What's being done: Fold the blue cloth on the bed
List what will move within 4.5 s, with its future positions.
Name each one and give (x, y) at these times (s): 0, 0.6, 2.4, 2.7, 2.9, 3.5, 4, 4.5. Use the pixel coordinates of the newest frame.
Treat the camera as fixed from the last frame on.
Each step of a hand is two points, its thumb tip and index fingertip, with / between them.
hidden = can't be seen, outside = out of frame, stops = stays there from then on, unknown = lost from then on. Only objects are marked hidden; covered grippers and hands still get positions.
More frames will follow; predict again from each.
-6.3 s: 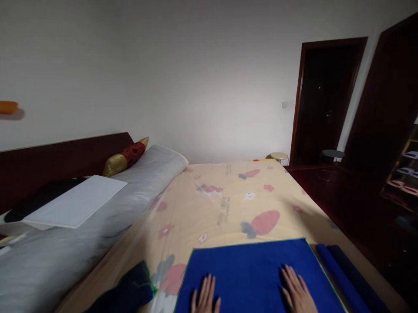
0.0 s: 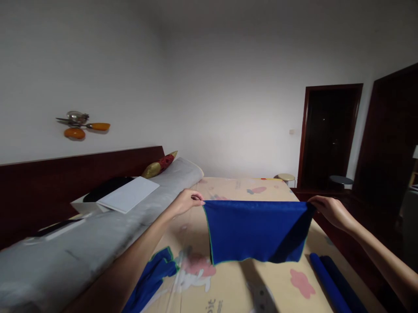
blue cloth with green trim: (257, 230) (252, 230) hidden (255, 304) stops

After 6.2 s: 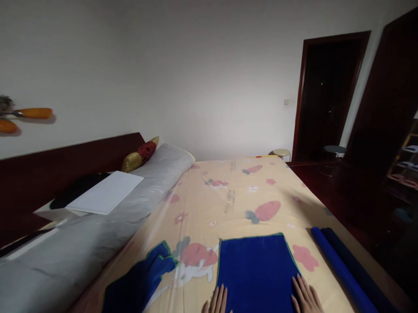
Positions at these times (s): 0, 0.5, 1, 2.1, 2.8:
right hand: (290, 298)/(293, 278) (257, 277)/(255, 263) (273, 270)/(275, 255) (257, 249)/(255, 236) (265, 248)/(266, 235)

